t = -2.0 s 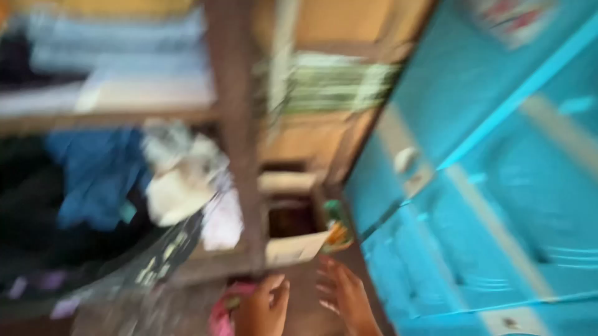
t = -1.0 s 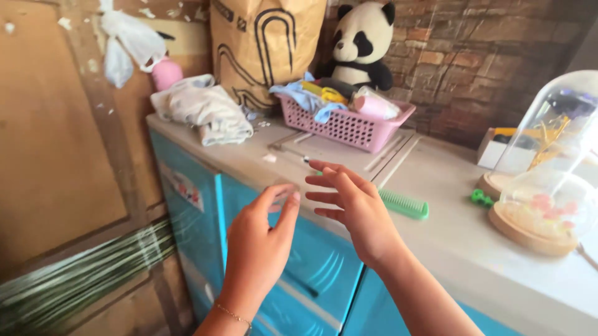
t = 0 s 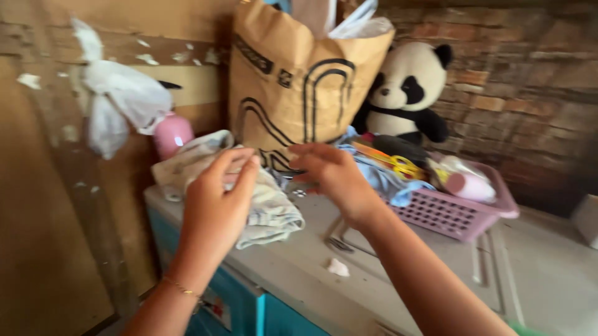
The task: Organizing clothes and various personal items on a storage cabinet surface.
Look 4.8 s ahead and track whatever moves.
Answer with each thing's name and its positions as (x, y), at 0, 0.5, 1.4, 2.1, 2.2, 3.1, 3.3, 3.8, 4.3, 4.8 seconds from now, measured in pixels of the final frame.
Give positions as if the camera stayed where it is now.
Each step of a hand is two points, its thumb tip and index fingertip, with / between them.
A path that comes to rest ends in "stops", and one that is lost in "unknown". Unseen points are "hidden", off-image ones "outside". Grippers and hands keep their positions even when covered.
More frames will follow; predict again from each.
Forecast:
cream patterned garment: (250, 198) (196, 173) (249, 91) (400, 89) (416, 89) (356, 179) (366, 162) (476, 116) (517, 130) (420, 195)
pearl headband with checkered ribbon: hidden hidden (257, 186) (257, 186) (267, 188) (261, 177) (261, 177) (261, 170) (262, 174) (271, 180)
left hand: (255, 157)/(252, 147) (143, 158)/(142, 153) (235, 158)/(212, 150) (310, 156)/(303, 146) (309, 166)/(302, 149) (349, 164)/(345, 133) (358, 155)/(354, 120) (328, 174)/(336, 151) (287, 176)/(299, 170) (260, 177)/(234, 171)
right hand: (297, 157)/(293, 149) (200, 205)/(225, 169) (309, 96)/(307, 76) (491, 68)/(526, 13) (518, 61)/(554, 12) (370, 218)/(380, 165) (348, 184)/(372, 115) (514, 94)/(559, 63) (538, 127)/(568, 92) (401, 219)/(434, 168)

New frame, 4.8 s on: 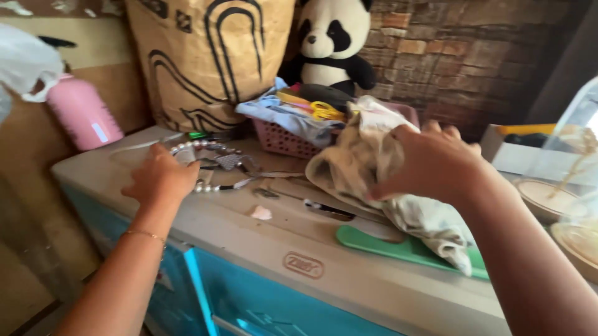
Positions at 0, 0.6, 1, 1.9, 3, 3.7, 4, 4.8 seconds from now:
cream patterned garment: (383, 177) (373, 226) stops
pearl headband with checkered ribbon: (210, 165) (235, 117) (344, 92) (577, 68) (518, 49) outside (338, 90) (302, 105)
left hand: (195, 163)/(161, 158) (220, 101)/(210, 83) (320, 84)/(312, 77) (425, 93)/(438, 69) (467, 92)/(458, 103) outside (322, 73)/(321, 76) (206, 118)/(209, 116)
right hand: (362, 202)/(395, 138) (240, 208)/(297, 94) (350, 157)/(368, 112) (546, 147)/(565, 116) (536, 111)/(520, 88) (424, 57)/(431, 44) (377, 104)/(371, 83) (257, 110)/(257, 108)

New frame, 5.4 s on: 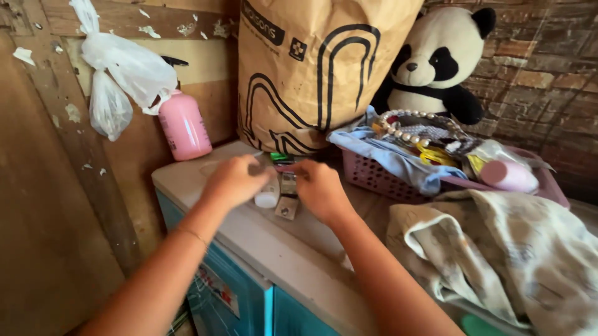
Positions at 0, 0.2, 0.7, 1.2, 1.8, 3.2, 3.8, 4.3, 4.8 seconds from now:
small clear bottle with white cap: (268, 191) (270, 196) (266, 176) (285, 160) (306, 176) (317, 175) (344, 167) (351, 172) (351, 172)
dark slim cosmetic tube: (306, 158) (306, 158) (306, 158) (306, 158) (306, 158) (306, 158) (302, 175) (302, 176) (344, 176)
left hand: (278, 177)/(262, 171) (282, 184)/(256, 173) (285, 185)/(257, 181) (300, 169)/(278, 164) (266, 169)/(264, 166) (286, 167)/(284, 167) (300, 173)/(287, 163) (303, 186)/(297, 171) (276, 189)/(270, 162)
right hand: (298, 178)/(288, 170) (269, 214)/(277, 187) (285, 201)/(284, 184) (283, 186)/(279, 161) (306, 181)/(288, 162) (313, 182)/(324, 168) (343, 185)/(356, 177) (300, 167)/(309, 165) (344, 151)/(339, 149)

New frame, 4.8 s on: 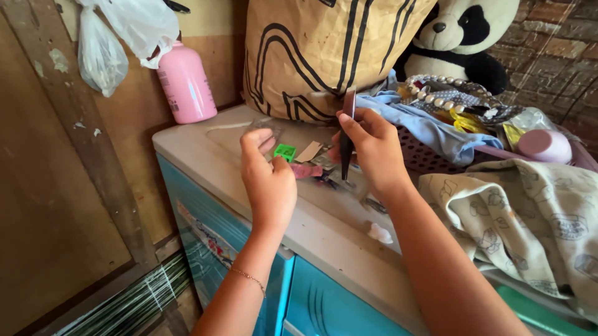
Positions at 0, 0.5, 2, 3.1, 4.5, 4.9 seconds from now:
dark slim cosmetic tube: (347, 135) (356, 152) (307, 161) (242, 128) hidden (241, 137)
small pink packet: (306, 171) hidden hidden (205, 146) (219, 140) (219, 140)
left hand: (273, 161)/(265, 133) (335, 177)/(327, 153) (290, 191)/(286, 178) (209, 142)/(215, 136) (263, 150)/(266, 137) (317, 159)/(325, 150)
right hand: (342, 117)/(337, 117) (351, 133)/(341, 138) (327, 183)/(326, 174) (253, 145)/(256, 140) (294, 106)/(295, 106) (346, 97)/(342, 93)

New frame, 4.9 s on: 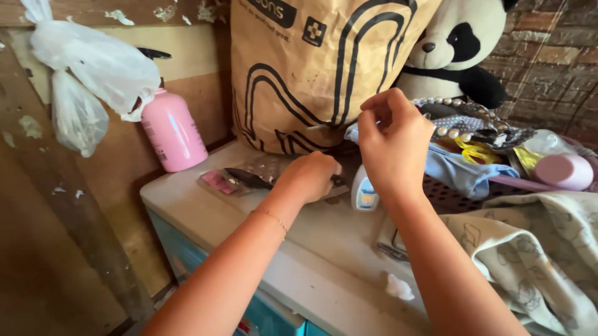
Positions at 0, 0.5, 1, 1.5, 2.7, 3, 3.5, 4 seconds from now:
green pencil sharpener: (275, 194) (275, 194) (275, 194) (275, 194) (292, 188) (311, 161) (341, 214) (342, 212)
silver pill blister pack: (320, 174) (311, 166) (300, 158) (221, 144) (231, 177) (230, 174) stops
small beige paper strip: (335, 191) (335, 191) (335, 191) (335, 191) (335, 191) (335, 191) (334, 181) (333, 171)
left hand: (327, 182)/(334, 172) (333, 180)/(334, 173) (299, 163)/(302, 161) (226, 149)/(232, 145) (215, 171)/(222, 163) (246, 169)/(251, 154) (320, 176)/(324, 176) (322, 172)/(322, 165)
right hand: (369, 116)/(363, 112) (331, 130)/(324, 127) (327, 140)/(316, 131) (318, 176)/(309, 177) (294, 192)/(303, 173) (307, 178)/(322, 156) (330, 220)/(337, 194) (342, 154)/(344, 165)

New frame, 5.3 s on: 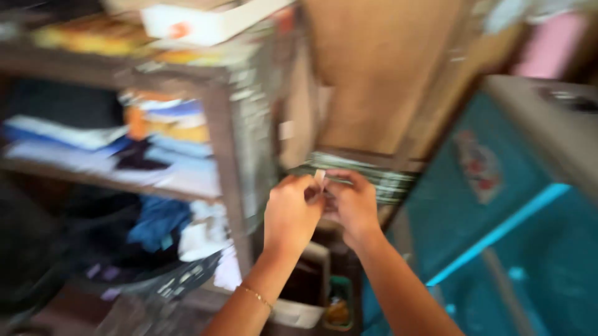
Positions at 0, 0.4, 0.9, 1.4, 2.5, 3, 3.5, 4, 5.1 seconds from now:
small clear bottle with white cap: outside outside outside outside outside outside outside outside (569, 117)
green pencil sharpener: hidden hidden hidden hidden hidden hidden hidden (590, 180) (534, 128)
small beige paper strip: (320, 179) (213, 274) outside outside hidden hidden hidden hidden hidden
left hand: (321, 196)/(316, 194) (210, 285)/(212, 275) outside outside outside (303, 251)/(306, 245) (530, 164)/(525, 158) (596, 180)/outside (538, 124)/(538, 120)
right hand: (326, 181)/(328, 174) (222, 268)/(223, 256) outside outside outside/(256, 335) (340, 244)/(329, 239) outside/(581, 151) outside outside

